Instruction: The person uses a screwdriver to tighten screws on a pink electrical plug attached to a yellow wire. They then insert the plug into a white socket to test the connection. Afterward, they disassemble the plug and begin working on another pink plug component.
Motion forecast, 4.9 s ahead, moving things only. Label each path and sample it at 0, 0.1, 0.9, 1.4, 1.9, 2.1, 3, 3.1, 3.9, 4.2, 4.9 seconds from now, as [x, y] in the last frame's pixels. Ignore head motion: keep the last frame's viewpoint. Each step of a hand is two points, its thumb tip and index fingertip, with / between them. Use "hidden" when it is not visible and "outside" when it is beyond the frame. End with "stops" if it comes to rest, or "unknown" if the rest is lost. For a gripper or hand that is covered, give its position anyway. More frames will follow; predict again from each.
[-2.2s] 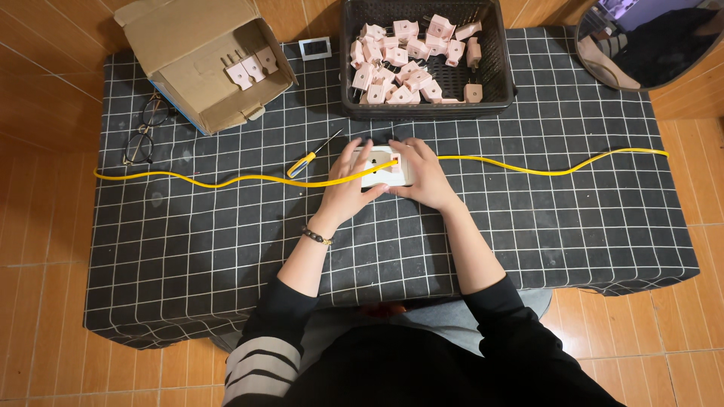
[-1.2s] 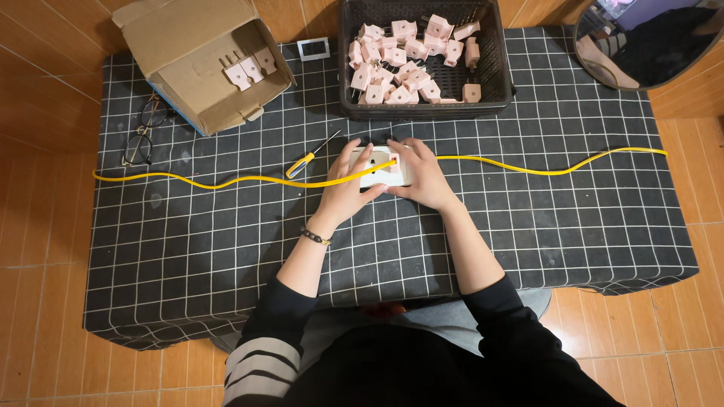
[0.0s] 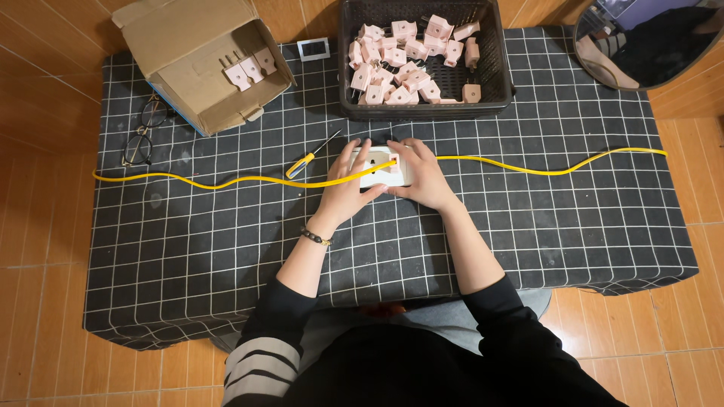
white socket box with yellow lead: [382, 166] [383, 166] [383, 166] [383, 166] [383, 166] [383, 166] [383, 166] [384, 166] [383, 166] [383, 167] [454, 163]
yellow wire: [243, 179] [243, 179] [243, 179] [243, 179] [243, 179] [243, 179] [243, 179] [243, 179] [243, 179] [244, 181] [230, 199]
pink plug body: [394, 161] [394, 161] [394, 161] [394, 161] [394, 161] [394, 161] [394, 161] [394, 161] [394, 161] [392, 162] [362, 160]
left hand: [384, 187]/[370, 142] [385, 186]/[369, 140] [384, 186]/[367, 139] [384, 186]/[365, 137] [384, 186]/[366, 137] [385, 187]/[372, 145] [385, 186]/[369, 138] [385, 186]/[368, 137] [385, 187]/[367, 139] [387, 187]/[375, 143] [367, 167]/[363, 151]
right hand: [385, 191]/[388, 143] [386, 192]/[387, 143] [386, 191]/[388, 142] [385, 191]/[398, 128] [387, 192]/[393, 134] [386, 191]/[388, 142] [386, 191]/[394, 132] [387, 192]/[398, 130] [387, 191]/[396, 131] [388, 191]/[399, 129] [451, 186]/[491, 140]

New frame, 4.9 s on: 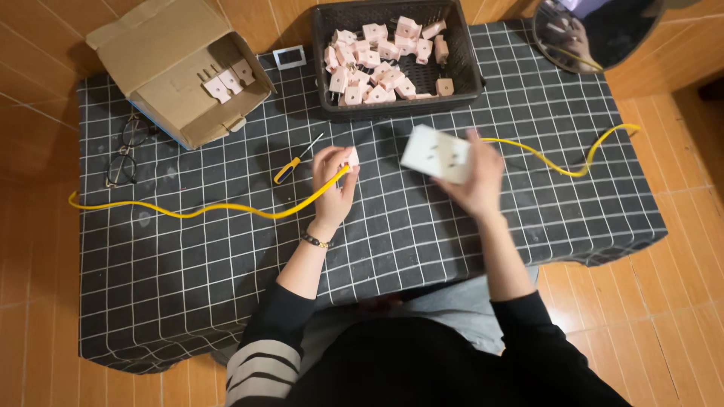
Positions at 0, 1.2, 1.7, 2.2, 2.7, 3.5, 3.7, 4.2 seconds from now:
white socket box with yellow lead: [438, 155] [523, 165] stops
yellow wire: [224, 206] [216, 182] [233, 166] [230, 170] stops
yellow-handled screwdriver: [294, 163] [294, 163] [311, 154] [337, 163] stops
pink plug body: [351, 158] [370, 144] [378, 145] stops
left hand: [356, 165]/[351, 150] [370, 171]/[371, 160] [305, 172]/[307, 147] [338, 165]/[338, 157] [333, 161]/[336, 153] [322, 157]/[328, 154] [327, 164]/[327, 145] [324, 158]/[330, 156]
right hand: [437, 179]/[470, 132] [380, 139]/[369, 143] [389, 136]/[372, 131] [393, 141]/[374, 132] [385, 140]/[378, 128] [377, 150]/[380, 132] stops

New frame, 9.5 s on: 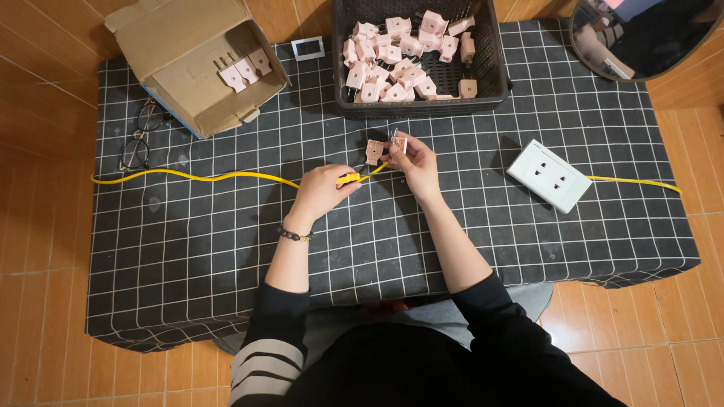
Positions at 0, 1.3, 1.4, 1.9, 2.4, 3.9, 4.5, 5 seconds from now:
yellow-handled screwdriver: [354, 176] [350, 174] [350, 175] [350, 175] [349, 174] [358, 191] [344, 165] [343, 165]
pink plug body: [399, 145] [376, 159] [380, 154] [433, 135] [443, 126] stops
pink plug cover half: [374, 151] [373, 162] [378, 158] [430, 139] [441, 138] stops
metal plug prong: hidden hidden [380, 184] [380, 184] [368, 188] [440, 158] stops
metal plug prong: hidden [366, 111] [366, 111] [366, 111] [366, 111] [395, 154] stops
left hand: [358, 186]/[357, 176] [351, 173]/[347, 166] [351, 173]/[347, 167] [349, 176]/[345, 167] [349, 175]/[346, 166] [357, 196]/[359, 186] [346, 167]/[349, 159] [343, 169]/[347, 160]
right hand: [391, 147]/[394, 132] [376, 160]/[376, 154] [381, 157]/[381, 151] [437, 140]/[440, 140] [370, 197]/[368, 187] [401, 148]/[395, 144] stops

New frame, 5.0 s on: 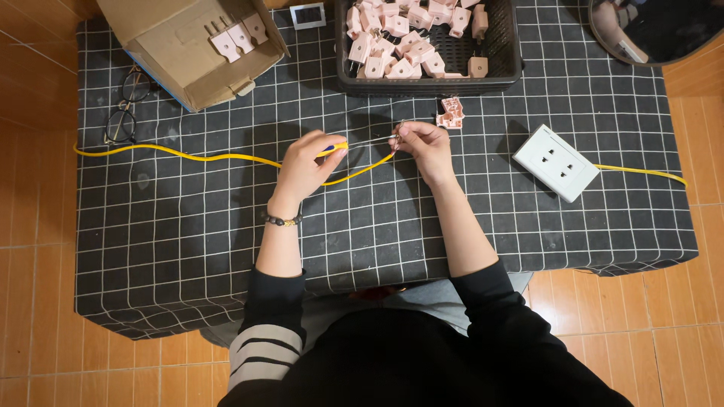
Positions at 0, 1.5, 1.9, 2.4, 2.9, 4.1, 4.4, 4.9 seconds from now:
yellow-handled screwdriver: [344, 146] [364, 165] [363, 161] [346, 137] [358, 163] [356, 171] stops
pink plug body: [452, 107] [452, 107] [452, 107] [452, 107] [452, 107] [451, 106] [426, 120] [393, 134]
metal plug prong: [398, 135] [404, 133] [411, 135] [415, 123] [372, 157] [376, 156] stops
left hand: [344, 151]/[349, 140] [362, 171]/[364, 161] [358, 166]/[362, 157] [348, 143]/[344, 136] [361, 155]/[369, 150] stops
right hand: [400, 128]/[397, 124] [407, 124]/[404, 121] [413, 127]/[410, 128] [424, 117]/[419, 115] [376, 158]/[374, 149] [451, 109]/[459, 107] [448, 110]/[441, 106] [396, 147]/[390, 128]

